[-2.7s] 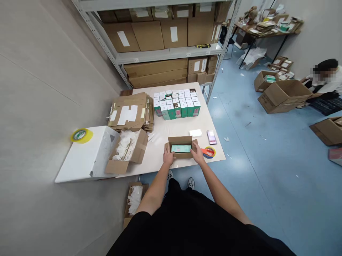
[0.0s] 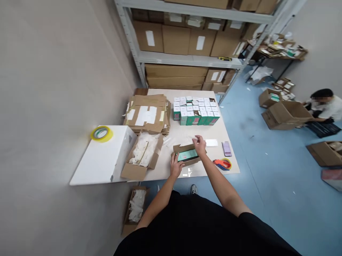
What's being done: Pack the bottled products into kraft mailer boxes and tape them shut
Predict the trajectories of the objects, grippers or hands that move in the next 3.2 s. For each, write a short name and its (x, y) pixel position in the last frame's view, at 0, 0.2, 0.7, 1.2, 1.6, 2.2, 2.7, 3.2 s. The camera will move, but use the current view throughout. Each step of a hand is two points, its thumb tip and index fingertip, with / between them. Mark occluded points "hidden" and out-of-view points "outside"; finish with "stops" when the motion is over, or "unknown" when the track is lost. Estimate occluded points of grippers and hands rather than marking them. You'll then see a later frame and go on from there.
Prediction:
small kraft mailer box: (187, 154) (193, 154) (193, 157) (195, 158) (193, 158) stops
small white plastic packet: (194, 142) (197, 147) (192, 156) (192, 156) (192, 156) hidden hidden hidden
left hand: (183, 164)/(184, 164) (187, 163)/(188, 163) (181, 164)/(175, 155) (188, 170)/(186, 158) (185, 171)/(186, 160) (185, 161)/(181, 152) (186, 160)/(188, 153) (189, 161)/(187, 154)
right hand: (194, 139)/(194, 137) (204, 145)/(205, 142) (203, 154)/(202, 151) (210, 158)/(212, 153) (201, 166)/(202, 156) (204, 159)/(205, 156) (204, 159)/(204, 151) (205, 160)/(207, 153)

